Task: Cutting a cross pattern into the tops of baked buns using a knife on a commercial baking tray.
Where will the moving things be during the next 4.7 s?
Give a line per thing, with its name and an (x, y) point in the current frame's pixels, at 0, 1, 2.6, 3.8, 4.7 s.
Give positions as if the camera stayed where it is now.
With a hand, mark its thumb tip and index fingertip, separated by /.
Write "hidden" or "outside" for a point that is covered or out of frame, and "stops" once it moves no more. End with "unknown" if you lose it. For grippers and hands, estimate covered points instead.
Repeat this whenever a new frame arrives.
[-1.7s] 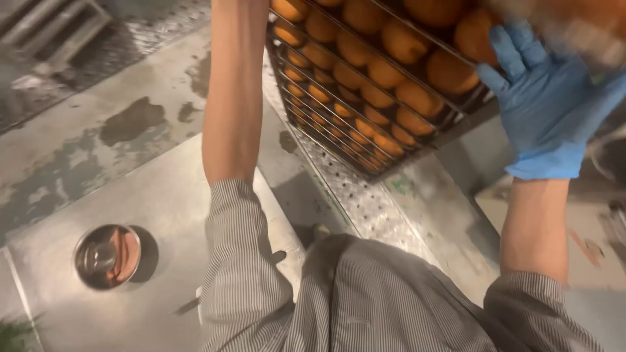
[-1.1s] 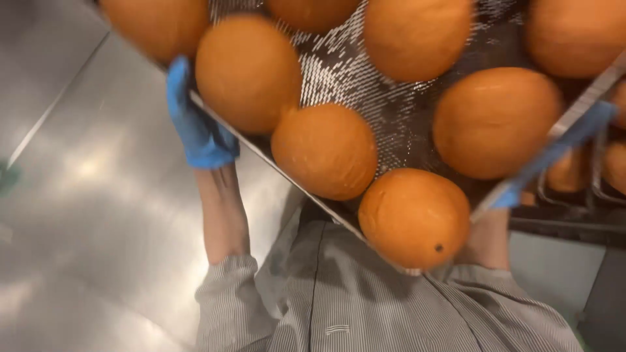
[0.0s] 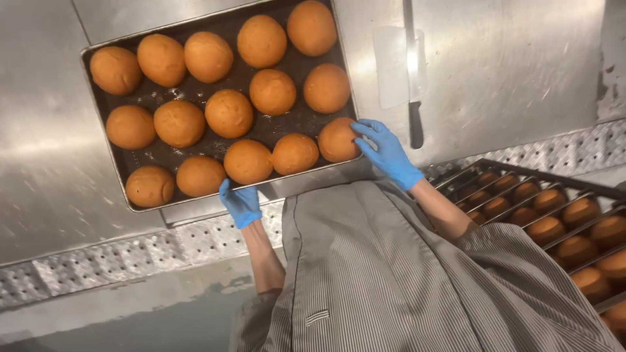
dark perforated baking tray: (221, 103) (271, 94) (271, 94) (271, 94) (294, 117)
white plastic dough scraper: (394, 66) (419, 63) outside (333, 30) (246, 49)
long black-handled bread knife: (412, 70) (439, 62) (479, 24) stops
round golden bun: (150, 186) (211, 188) stops
round golden bun: (201, 176) (253, 178) stops
left hand: (225, 182)/(226, 167) (435, 122)/(417, 92) (312, 54)/(287, 18) (343, 78)/(322, 30) (181, 126)/(188, 137)
right hand: (357, 142)/(353, 126) (424, 68)/(450, 64) outside (339, 23)/(345, 13) (240, 32)/(253, 29)

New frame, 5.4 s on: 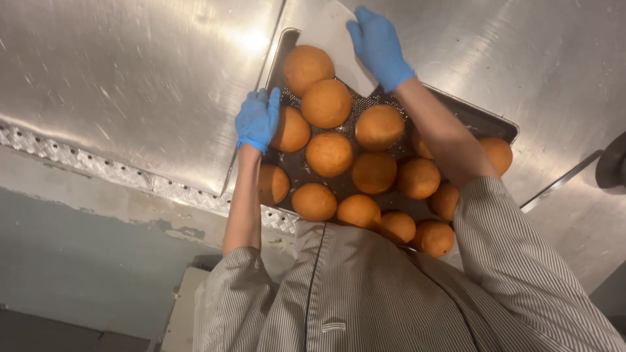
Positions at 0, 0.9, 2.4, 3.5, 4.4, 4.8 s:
dark perforated baking tray: (377, 152) (392, 142) (382, 142) (386, 143) (403, 121) (403, 121)
white plastic dough scraper: (338, 44) (463, 54) (347, 107) (332, 103) (523, 123) (569, 129)
left hand: (276, 91)/(267, 97) (372, 99)/(390, 74) (279, 122)/(263, 105) (272, 125)/(264, 105) (432, 150)/(439, 146) (465, 152)/(486, 135)
right hand: (352, 24)/(358, 24) (517, 32)/(514, 26) (362, 95)/(368, 96) (352, 92)/(353, 81) (563, 125)/(564, 120) (609, 126)/(623, 115)

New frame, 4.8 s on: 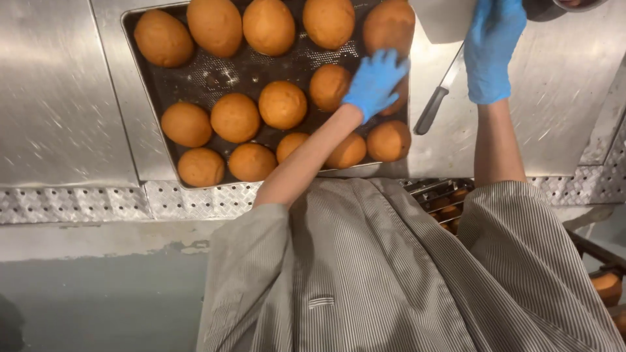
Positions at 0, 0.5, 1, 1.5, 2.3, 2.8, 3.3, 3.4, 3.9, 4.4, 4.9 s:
white plastic dough scraper: (442, 17) (345, 25) (346, 62) (342, 86) (332, 113) (324, 123) (321, 136) (317, 138) (299, 120) (278, 130) (323, 80)
left hand: (391, 86)/(400, 60) (353, 94)/(345, 66) (326, 126)/(316, 85) (346, 128)/(338, 98) (318, 170)/(321, 137) (321, 171)/(320, 142) (321, 173)/(320, 147) (322, 173)/(319, 148) (183, 175)/(175, 181) (188, 177)/(191, 172) (255, 94)/(249, 57)
right hand: outside (371, 12)/outside (313, 74)/(321, 74) (351, 75)/(350, 73) (332, 95)/(337, 96) (329, 109)/(334, 103) (322, 135)/(331, 129) (318, 137)/(325, 130) (299, 107)/(306, 98) (284, 126)/(286, 118) (337, 68)/(345, 66)

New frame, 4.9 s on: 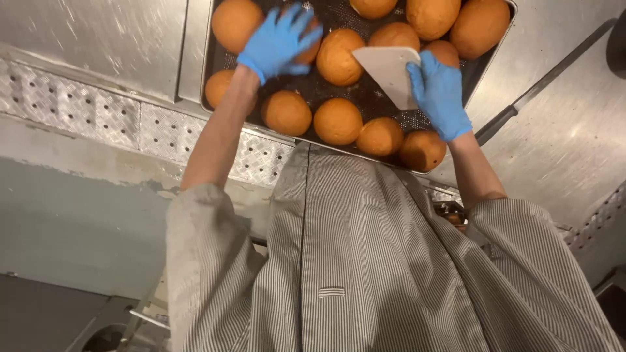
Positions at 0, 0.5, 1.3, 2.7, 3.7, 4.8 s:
dark perforated baking tray: (352, 64) (352, 64) (328, 35) (345, 53) stops
white plastic dough scraper: (391, 71) (390, 75) (269, 63) (492, 82) (507, 77) (507, 77)
long black-handled bread knife: (543, 83) (543, 83) (543, 83) (543, 83) (427, 84) (384, 82)
round golden bun: (223, 90) (223, 90) (217, 84) (223, 111) (422, 89) (400, 74)
left hand: (306, 61)/(318, 19) (322, 43)/outside (223, 95)/(204, 68) (212, 107)/(218, 80) (377, 49)/(409, 36) (352, 33)/(383, 16)
right hand: (411, 65)/(418, 66) (406, 70)/(412, 68) (254, 48)/(268, 41) (539, 75)/(545, 77) (396, 160)/(425, 134) (379, 150)/(392, 126)

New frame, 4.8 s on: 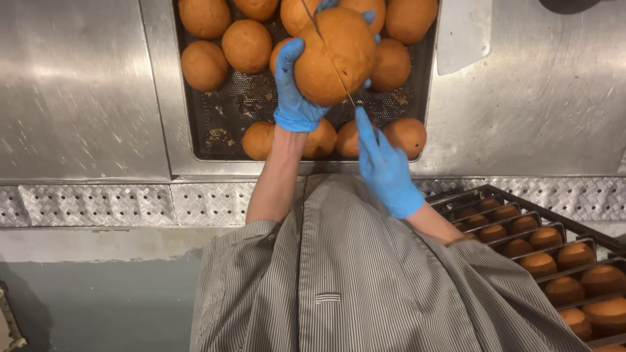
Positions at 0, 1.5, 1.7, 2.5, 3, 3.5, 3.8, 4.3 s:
long black-handled bread knife: (338, 74) (329, 63) (331, 53) (355, 67) (340, 74) (325, 55) (303, 110) (385, 82)
round golden bun: (335, 56) (307, 34) (319, 43) (304, 35) (303, 35) (301, 51) (235, 56) (222, 133)
left hand: (297, 45)/(323, 24) (264, 21)/outside (274, 30)/(315, 3) (262, 35)/(285, 9) (268, 33)/(297, 11) (260, 47)/(290, 23) (198, 55)/(212, 27) (208, 126)/(192, 119)
right hand: (363, 140)/(362, 111) (358, 140)/(357, 108) (353, 129)/(350, 93) (366, 137)/(373, 100) (353, 144)/(358, 106) (331, 127)/(330, 88) (339, 166)/(328, 132) (418, 157)/(410, 125)

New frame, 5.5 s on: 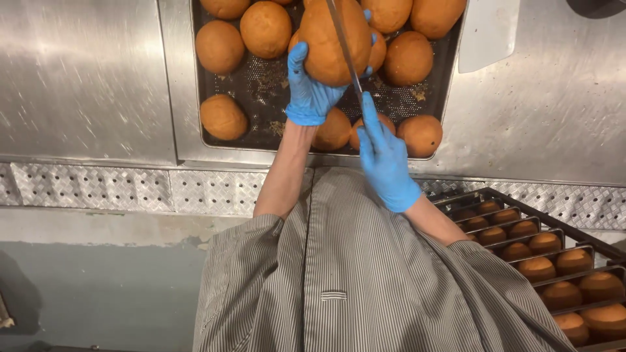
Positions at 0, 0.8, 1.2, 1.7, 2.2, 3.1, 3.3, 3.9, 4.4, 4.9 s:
long black-handled bread knife: (348, 57) (344, 48) (373, 116) (343, 44) (343, 38) (414, 66) (427, 71) (346, 68) (340, 69) (348, 129)
round golden bun: (335, 41) (331, 37) (286, 15) (325, 25) (333, 32) (286, 8) (321, 20) (317, 21) (315, 29) (231, 35)
left hand: (303, 48)/(335, 20) (298, 41)/(329, 10) (248, 10)/outside (279, 24)/(308, 5) (281, 23)/outside outside (266, 8)/outside (277, 18)/outside (273, 23)/outside (197, 31)/(207, 7)
right hand: (361, 136)/(366, 99) (355, 125)/(358, 88) (411, 180)/(408, 154) (355, 124)/(364, 82) (350, 117)/(355, 78) (427, 184)/(424, 157) (412, 152)/(429, 114) (365, 150)/(368, 118) (354, 132)/(354, 95) (392, 182)/(381, 151)

